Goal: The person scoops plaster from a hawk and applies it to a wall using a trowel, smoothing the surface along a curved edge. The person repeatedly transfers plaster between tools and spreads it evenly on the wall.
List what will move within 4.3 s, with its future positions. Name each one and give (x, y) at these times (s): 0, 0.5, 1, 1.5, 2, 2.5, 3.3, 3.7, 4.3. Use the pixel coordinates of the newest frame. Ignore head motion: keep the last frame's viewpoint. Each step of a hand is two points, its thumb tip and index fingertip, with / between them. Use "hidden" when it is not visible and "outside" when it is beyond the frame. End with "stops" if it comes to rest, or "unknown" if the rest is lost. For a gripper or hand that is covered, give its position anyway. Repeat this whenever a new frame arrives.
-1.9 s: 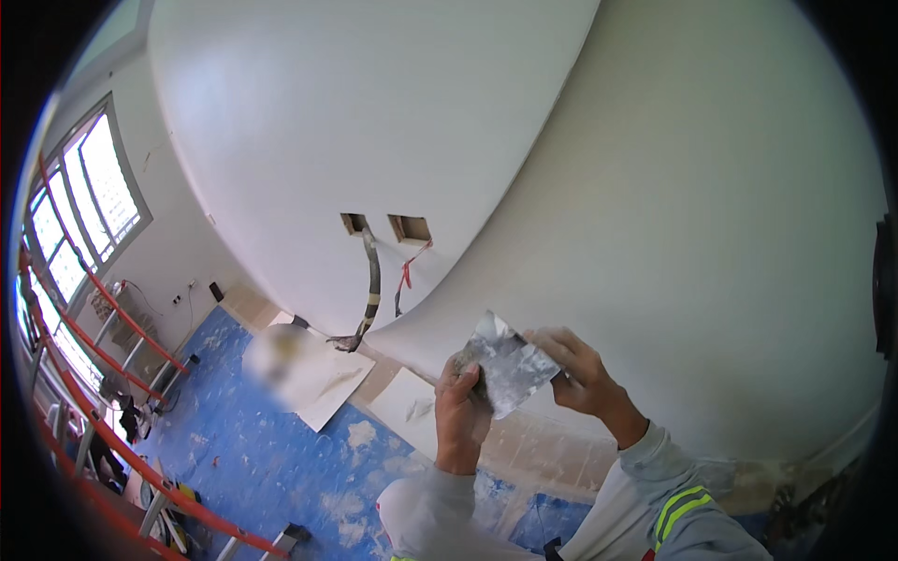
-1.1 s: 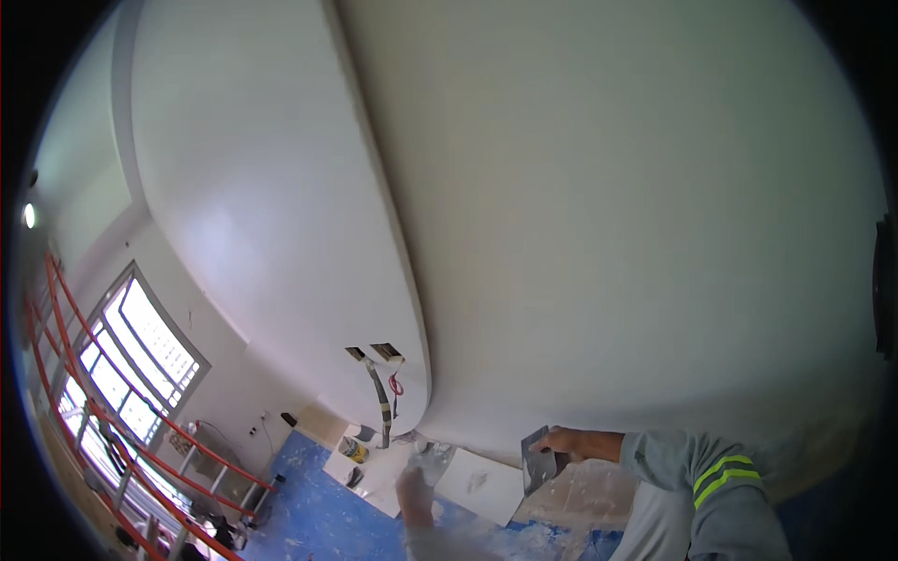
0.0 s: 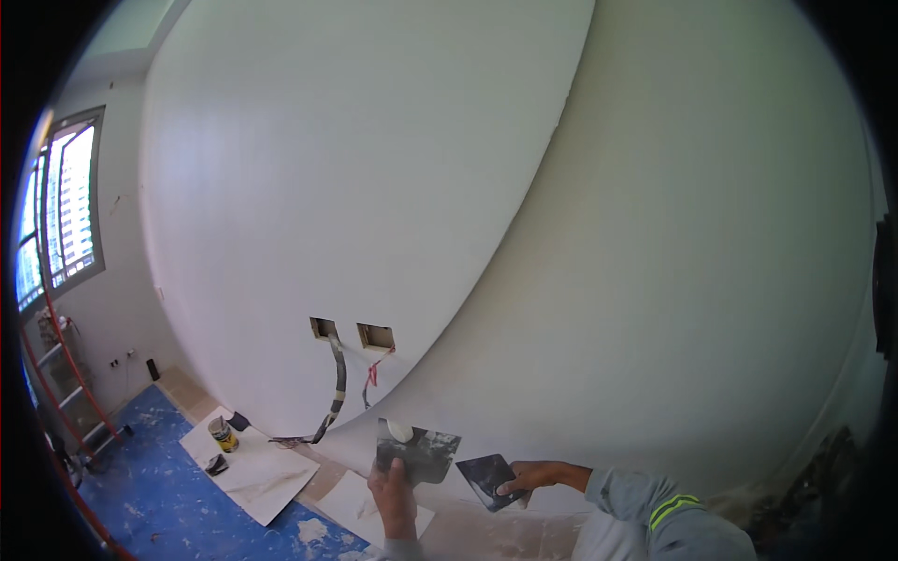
metal scraper plate with plaster blob: (417, 452) (408, 447) (410, 453) (444, 468) (454, 478) stops
dark rectangular steel plastering scraper: (491, 481) (482, 405) (461, 423) (553, 329) (625, 85) (612, 69) (604, 77) (619, 85) (608, 77)
left hand: (396, 461)/(391, 445) (396, 463)/(393, 452) (403, 468)/(396, 452) (428, 473)/(431, 464) (434, 476)/(439, 471) (435, 477)/(444, 476) stops
right hand: (498, 491)/(504, 493) (486, 419)/(473, 410) (461, 432)/(454, 428) (556, 351)/(550, 335) (617, 109)/(606, 98) (602, 85)/(590, 64) (592, 77)/(590, 64) (601, 93)/(595, 96) (592, 75)/(590, 65)

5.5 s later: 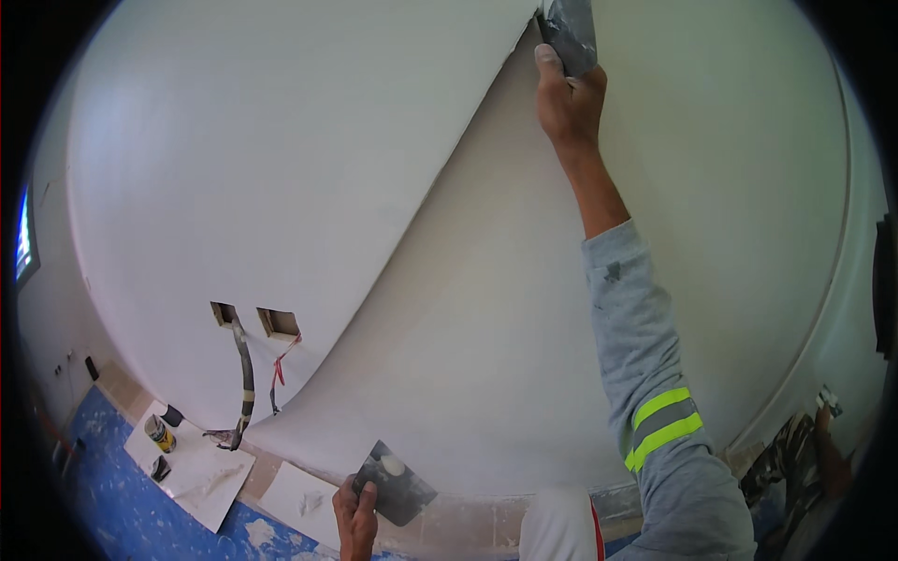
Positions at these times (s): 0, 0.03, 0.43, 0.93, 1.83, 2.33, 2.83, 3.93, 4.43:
metal scraper plate with plaster blob: (393, 482) (393, 483) (391, 484) (389, 483) (391, 484) (394, 484) (411, 486) (377, 455) (383, 474)
dark rectangular steel plastering scraper: (568, 32) (566, 33) (556, 45) (547, 60) (521, 114) (478, 194) (437, 464) (468, 444) (456, 449)
left hand: (374, 486)/(365, 477) (374, 486)/(365, 476) (368, 485)/(369, 480) (361, 484)/(366, 477) (364, 487)/(367, 477) (369, 486)/(374, 479) (386, 490)/(399, 474) (361, 470)/(353, 454) (376, 489)/(375, 473)
right hand: (544, 53)/(540, 62) (544, 55)/(539, 64) (529, 68)/(529, 49) (511, 99)/(525, 56) (476, 147)/(499, 98) (447, 218)/(468, 160) (459, 478)/(427, 452) (479, 455)/(459, 440) (461, 454)/(446, 448)

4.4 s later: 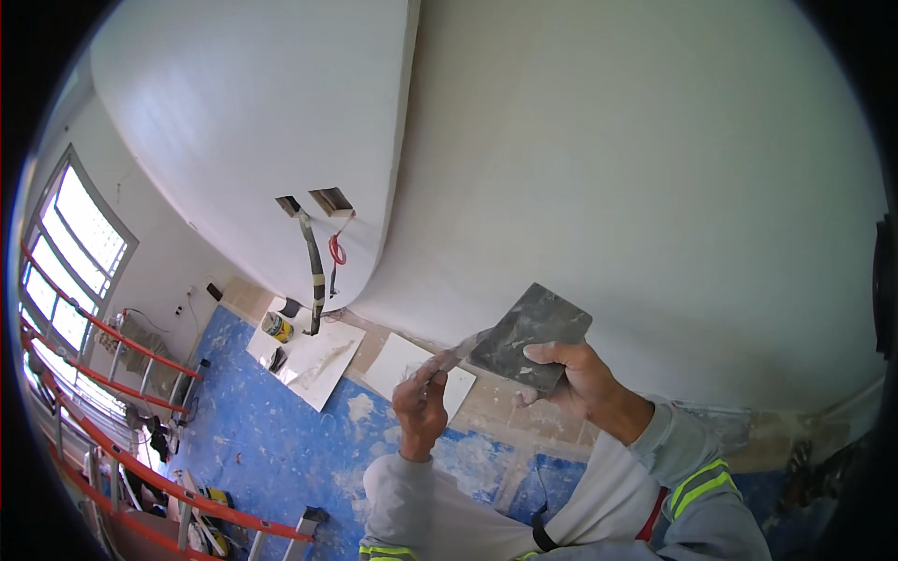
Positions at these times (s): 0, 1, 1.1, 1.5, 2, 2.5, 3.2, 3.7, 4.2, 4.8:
metal scraper plate with plaster blob: (452, 356) (475, 370) (475, 368) (473, 367) (471, 366) (468, 366) (464, 365) (462, 370) (472, 378) (478, 380)
dark rectangular steel plastering scraper: (530, 338) outside outside outside outside outside outside (485, 21) (597, 128) outside
left hand: (443, 373)/(442, 355) (453, 375)/(460, 367) (455, 374)/(459, 366) (451, 372)/(456, 364) (449, 370)/(454, 362) (446, 371)/(450, 361) (444, 369)/(449, 360) (442, 371)/(448, 362) (441, 369)/(455, 352) (447, 370)/(462, 359)
right hand: (534, 347)/(520, 334) outside outside outside outside outside outside (438, 46)/outside (539, 144)/(526, 108) outside

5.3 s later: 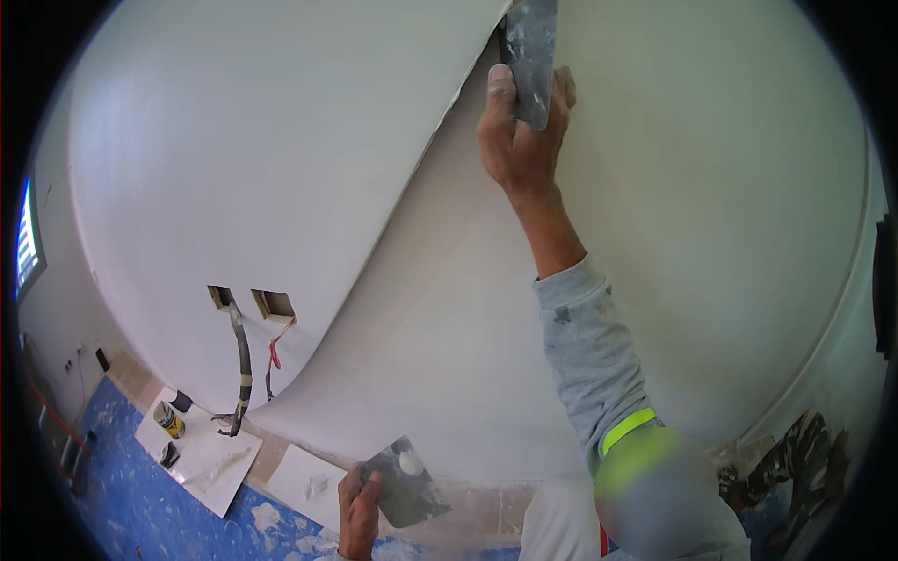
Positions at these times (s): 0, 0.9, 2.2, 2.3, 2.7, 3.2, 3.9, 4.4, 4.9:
metal scraper plate with plaster blob: (404, 482) (399, 483) (349, 494) (337, 487) (338, 463) (356, 464) (360, 464) (365, 465) (369, 463)
dark rectangular steel plastering scraper: (530, 59) (454, 187) (426, 486) (429, 464) (434, 414) (458, 297) (443, 226) (460, 194) (506, 101)
left hand: (377, 477)/(383, 469) (373, 478)/(382, 470) (318, 487)/(325, 466) (305, 479)/(310, 458) (313, 461)/(316, 445) (329, 466)/(328, 442) (330, 463)/(330, 443) stops
right hand: (498, 82)/(503, 44) (424, 202)/(449, 141) (450, 490)/(446, 480) (440, 472)/(442, 464) (454, 420)/(448, 423) (484, 288)/(460, 293) (470, 204)/(448, 220) (491, 171)/(469, 179) (539, 75)/(517, 85)

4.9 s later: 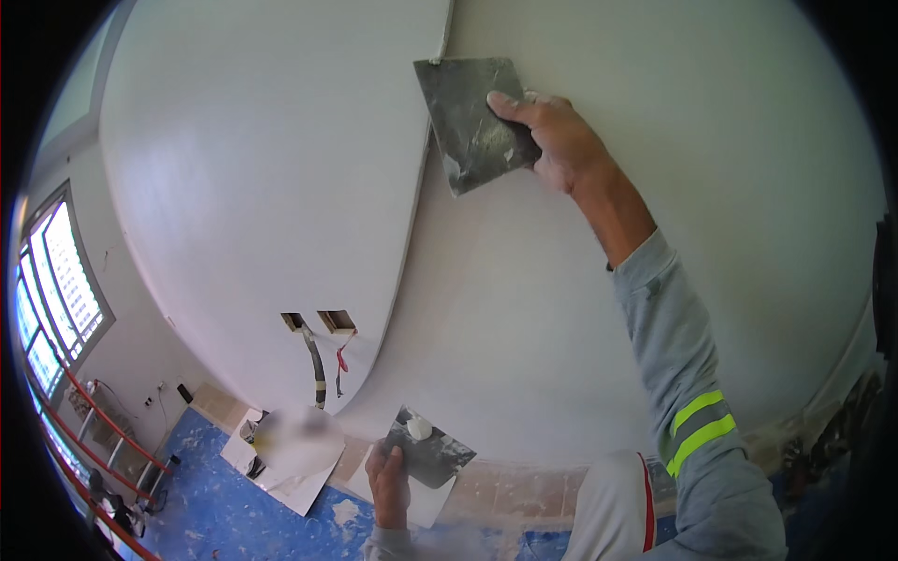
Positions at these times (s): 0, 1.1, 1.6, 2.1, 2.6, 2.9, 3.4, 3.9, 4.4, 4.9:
metal scraper plate with plaster blob: (428, 447) (452, 446) (460, 456) (464, 483) (384, 477) (355, 503) (380, 476) (377, 457) (390, 454) (393, 454)
dark rectangular steel plastering scraper: (476, 122) outside (460, 422) (513, 458) (496, 457) (511, 480) (555, 356) (551, 14) outside outside
left hand: (396, 450)/(397, 436) (424, 445)/(429, 429) (435, 454)/(431, 434) (446, 464)/(455, 458) (355, 468)/(360, 459) (351, 482)/(362, 483) (356, 469)/(364, 463) (362, 452)/(366, 446) stops
right hand: (491, 94)/(485, 103) outside (495, 437)/(457, 421) (515, 438)/(512, 451) (514, 464)/(509, 457) (522, 480)/(515, 472) (556, 371)/(540, 355) (544, 40)/(536, 33) outside outside

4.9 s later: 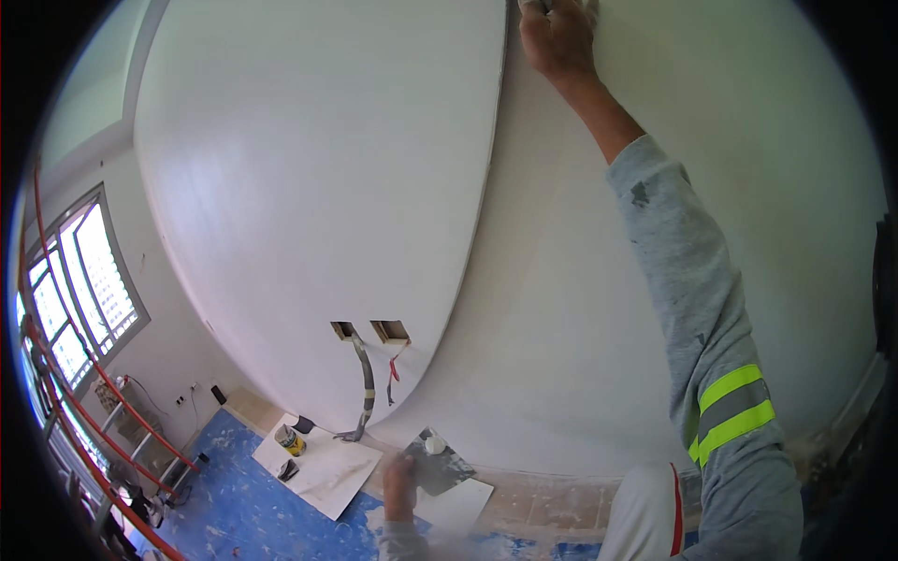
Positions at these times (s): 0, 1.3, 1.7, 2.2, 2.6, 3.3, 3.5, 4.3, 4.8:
metal scraper plate with plaster blob: (436, 461) (439, 461) (439, 460) (438, 460) (437, 461) (436, 461) (436, 460) (430, 461) (379, 469)
dark rectangular steel plastering scraper: (543, 4) (525, 85) (525, 122) (523, 170) (521, 199) (509, 240) (503, 250) (516, 438) (506, 355)
left hand: (408, 460)/(414, 450) (410, 458)/(416, 451) (410, 457)/(415, 449) (408, 458)/(416, 452) (409, 457)/(415, 451) (410, 457)/(417, 448) (408, 457)/(416, 449) (405, 461)/(409, 448) (364, 471)/(362, 479)
right hand: outside (516, 116)/(512, 75) (511, 147)/(512, 101) (504, 192)/(508, 142) (498, 219)/(507, 166) (486, 255)/(501, 202) (481, 263)/(496, 213) (527, 449)/(526, 441) (520, 363)/(525, 362)

